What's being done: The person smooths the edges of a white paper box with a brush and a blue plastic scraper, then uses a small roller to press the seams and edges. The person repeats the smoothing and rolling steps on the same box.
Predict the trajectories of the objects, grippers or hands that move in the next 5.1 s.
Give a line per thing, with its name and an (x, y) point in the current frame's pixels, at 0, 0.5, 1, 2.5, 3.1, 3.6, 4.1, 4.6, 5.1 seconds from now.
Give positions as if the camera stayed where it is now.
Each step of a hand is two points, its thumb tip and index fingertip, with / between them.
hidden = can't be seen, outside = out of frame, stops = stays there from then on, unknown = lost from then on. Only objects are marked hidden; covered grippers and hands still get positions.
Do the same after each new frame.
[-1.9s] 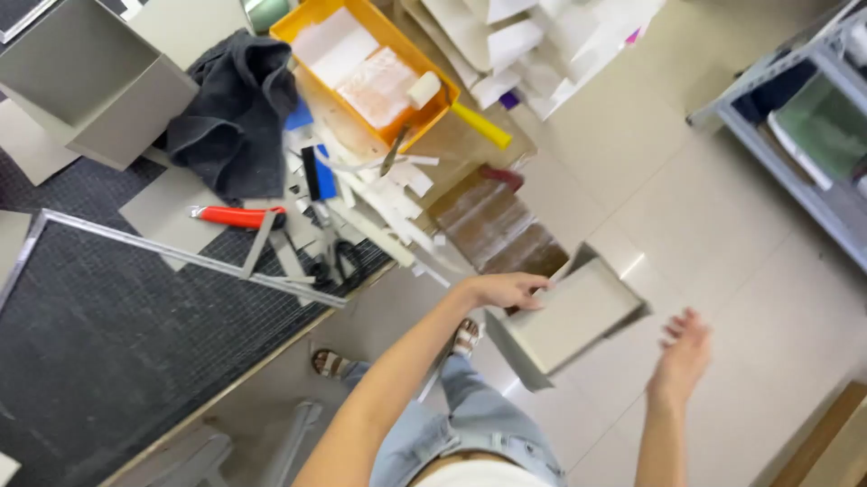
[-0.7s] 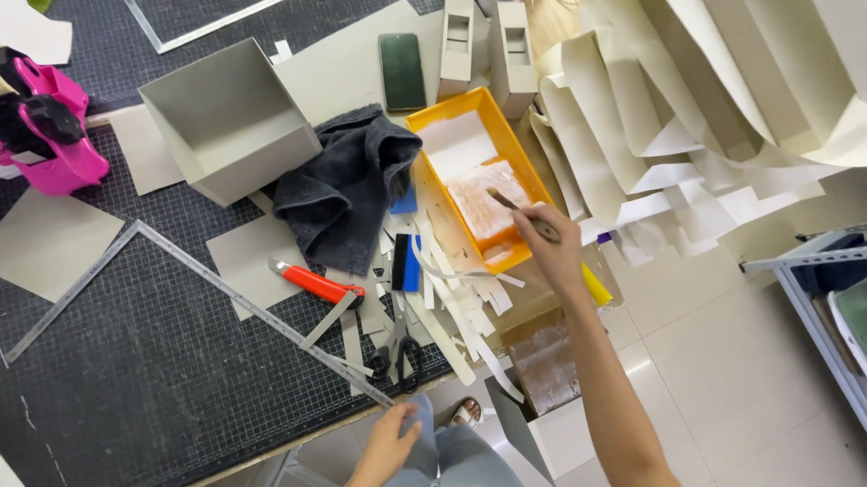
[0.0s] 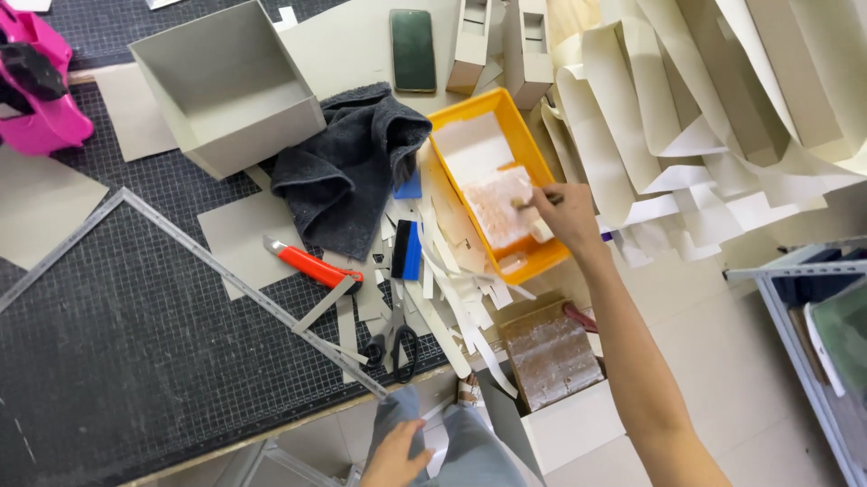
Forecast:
white paper box: (562, 422) (562, 422) (590, 426) (601, 439) (608, 452) (581, 440) (581, 441) (580, 439) (578, 446)
wooden-handled glue brush: (542, 200) (563, 234) (644, 429) (595, 484) (684, 463) (684, 433) (668, 436) (667, 417) (662, 451)
left hand: (434, 449)/(425, 421) outside/(526, 439) (584, 469)/(539, 431) (560, 476)/(539, 430) outside/(541, 438) (616, 451)/(624, 422) (647, 459)/(642, 428) (611, 443)/(615, 434) (610, 444)/(614, 437)
right hand: (532, 191)/(522, 199) (556, 230)/(552, 241) (628, 433)/(626, 423) outside/(576, 482) (662, 458)/(650, 458) (690, 433)/(677, 423) (652, 429)/(646, 424) (646, 412)/(643, 418) (653, 445)/(648, 445)

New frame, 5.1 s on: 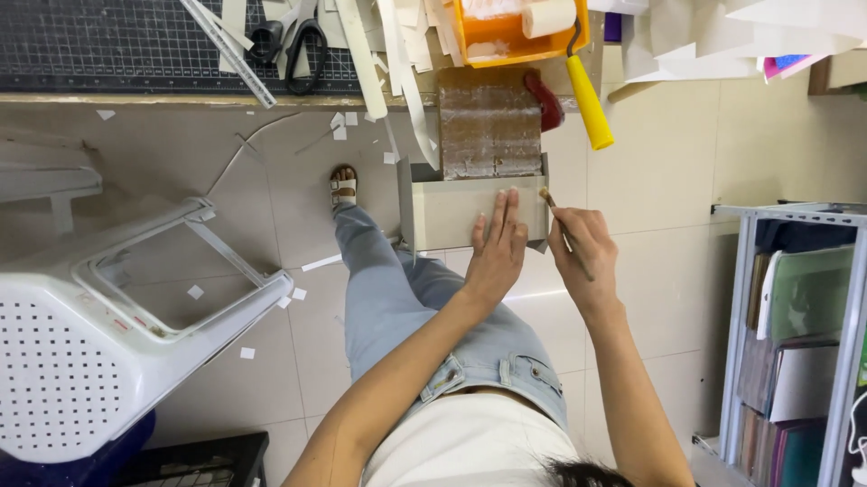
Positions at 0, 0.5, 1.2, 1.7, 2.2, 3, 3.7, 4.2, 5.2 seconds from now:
white paper box: (475, 211) (476, 210) (470, 212) (468, 210) (473, 210) (504, 194) (490, 211) stops
wooden-handled glue brush: (566, 234) (563, 241) (570, 251) (584, 243) (589, 74) (504, 52) stops
blue plastic scraper with black edge: outside outside outside outside outside outside (571, 180) (572, 262) (534, 265)
left hand: (516, 236)/(523, 228) (518, 233)/(523, 228) (516, 230)/(519, 226) (519, 232)/(521, 226) (517, 236)/(524, 223) outside (548, 245)/(537, 177) (549, 242)/(534, 178) (545, 186)/(544, 177)
right hand: (558, 219)/(552, 214) (544, 226)/(543, 225) (543, 245)/(545, 247) (554, 238)/(557, 242) (566, 55)/(565, 51) (645, 149)/(639, 128) (570, 185)/(570, 170) (587, 223)/(562, 218) (555, 229)/(552, 237)

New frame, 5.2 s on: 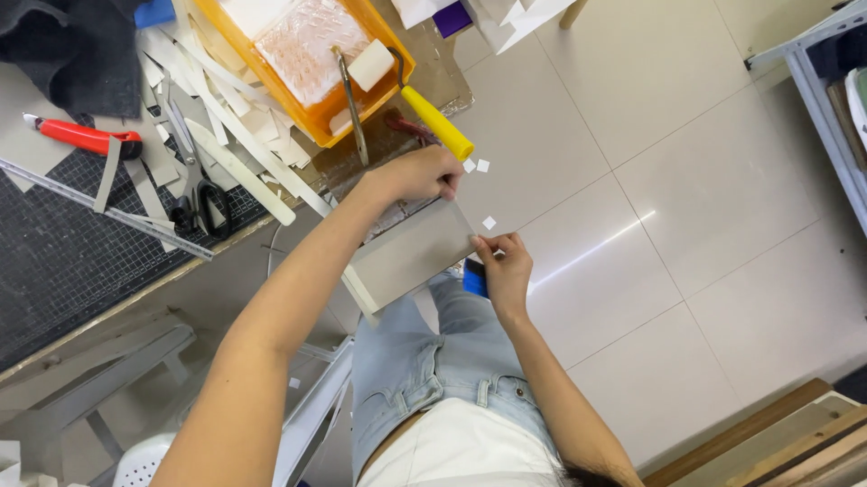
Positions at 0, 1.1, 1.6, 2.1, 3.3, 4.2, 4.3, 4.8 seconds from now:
blue plastic scraper with black edge: (475, 277) (530, 282) (436, 216) (442, 235) (461, 277) (438, 239) (463, 275) (436, 235)
left hand: (454, 199)/(449, 193) (470, 285)/(469, 278) (476, 240)/(480, 258) (479, 248)/(478, 252) (477, 251)/(476, 251) stops
right hand: (474, 238)/(479, 244) (525, 265)/(531, 257) (453, 201)/(435, 192) (459, 212)/(443, 206) (475, 249)/(463, 249) (453, 209)/(438, 204) (479, 250)/(466, 249) (452, 203)/(439, 202)

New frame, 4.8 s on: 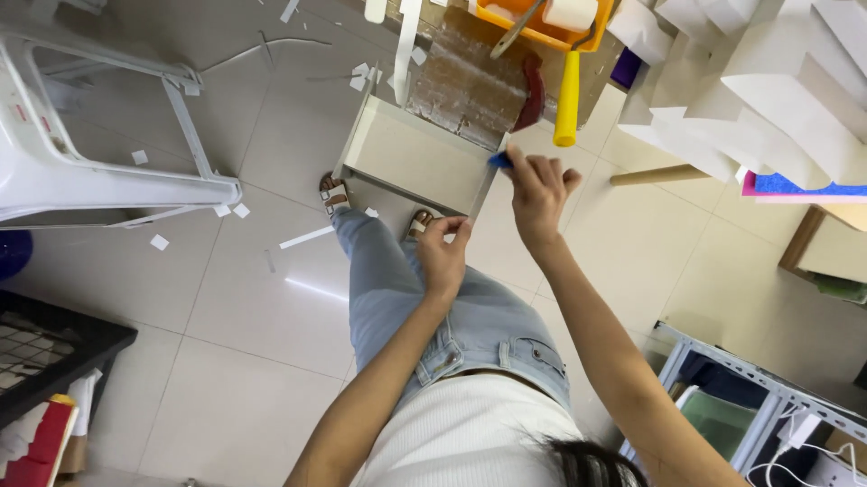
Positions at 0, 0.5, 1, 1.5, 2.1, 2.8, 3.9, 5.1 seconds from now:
white paper box: (421, 156) (425, 155) (421, 156) (425, 157) (424, 158) (453, 172) (424, 200) (453, 176)
blue plastic scraper with black edge: (501, 160) (474, 214) (501, 162) (472, 208) (464, 213) (453, 171) (372, 157) (430, 128)
left hand: (469, 222)/(467, 221) (473, 220)/(467, 220) (471, 222)/(469, 222) (472, 219)/(468, 219) (470, 219)/(465, 223) (417, 190)/(388, 147) (405, 181)/(324, 164) (396, 134)/(395, 146)
right hand: (510, 164)/(508, 150) (483, 215)/(480, 205) (514, 166)/(508, 149) (491, 207)/(475, 202) (484, 212)/(470, 206) (452, 177)/(452, 140) (394, 148)/(400, 151) (427, 123)/(446, 80)

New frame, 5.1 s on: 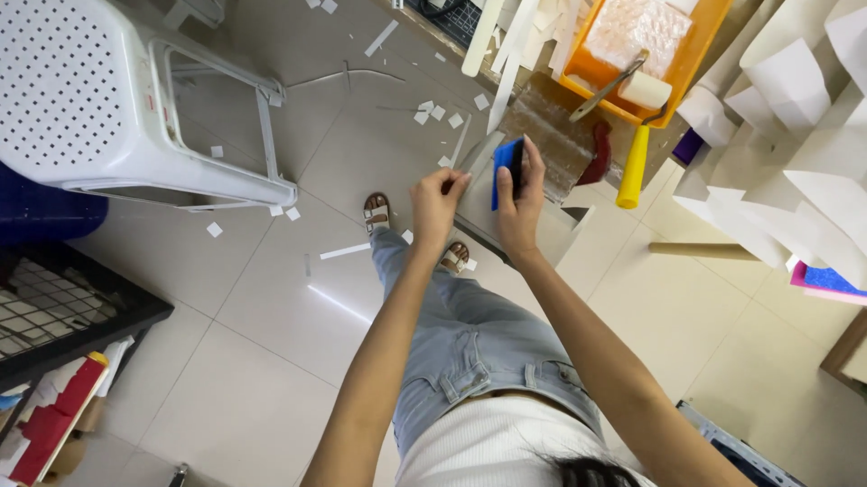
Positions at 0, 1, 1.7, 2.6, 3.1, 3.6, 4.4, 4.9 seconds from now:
white paper box: (518, 216) (510, 218) (513, 216) (522, 199) (517, 213) (514, 213) (511, 224) (514, 222)
blue plastic scraper with black edge: (507, 172) (484, 160) (483, 156) (539, 152) (479, 174) (487, 158) (473, 163) (459, 185)
left hand: (471, 172)/(468, 182) (455, 197)/(453, 191) (437, 201)/(429, 212) (505, 121)/(496, 132) (479, 185)/(474, 160) (480, 225)/(457, 180) (478, 231)/(458, 185) (474, 227)/(456, 187)
right hand: (505, 168)/(529, 135) (488, 169)/(491, 144) (489, 168)/(490, 142) (531, 154)/(562, 128) (489, 178)/(488, 169) (502, 165)/(496, 155) (482, 168)/(481, 162) (466, 188)/(469, 185)

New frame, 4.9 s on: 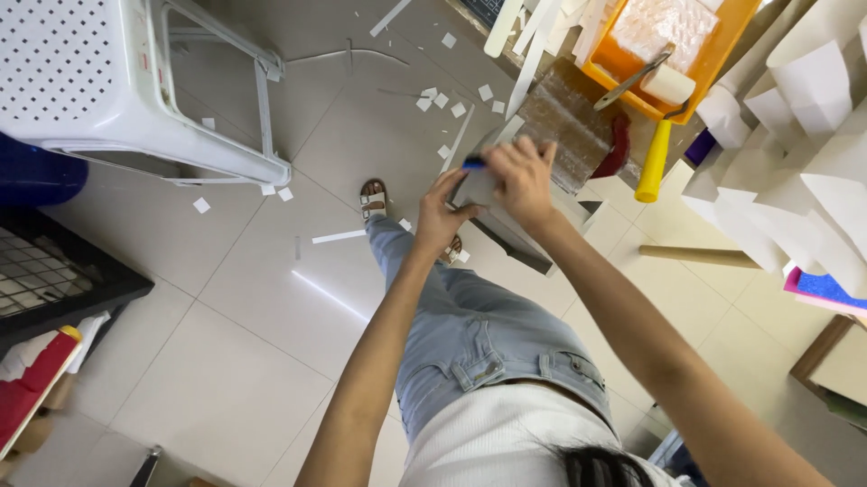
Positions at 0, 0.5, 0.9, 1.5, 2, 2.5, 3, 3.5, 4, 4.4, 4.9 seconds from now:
blue plastic scraper with black edge: (475, 164) (473, 172) (470, 193) (467, 189) (517, 139) (488, 162) (467, 190) (512, 158) (500, 162) (461, 195) (566, 104)
right hand: (482, 167)/(486, 164) (482, 173)/(482, 174) (470, 198)/(481, 190) (483, 194)/(478, 187) (518, 153)/(528, 133) (505, 175)/(499, 150) (491, 205)/(480, 186) (524, 176)/(519, 157) (511, 178)/(507, 162) (480, 204)/(474, 184) (572, 112)/(586, 92)

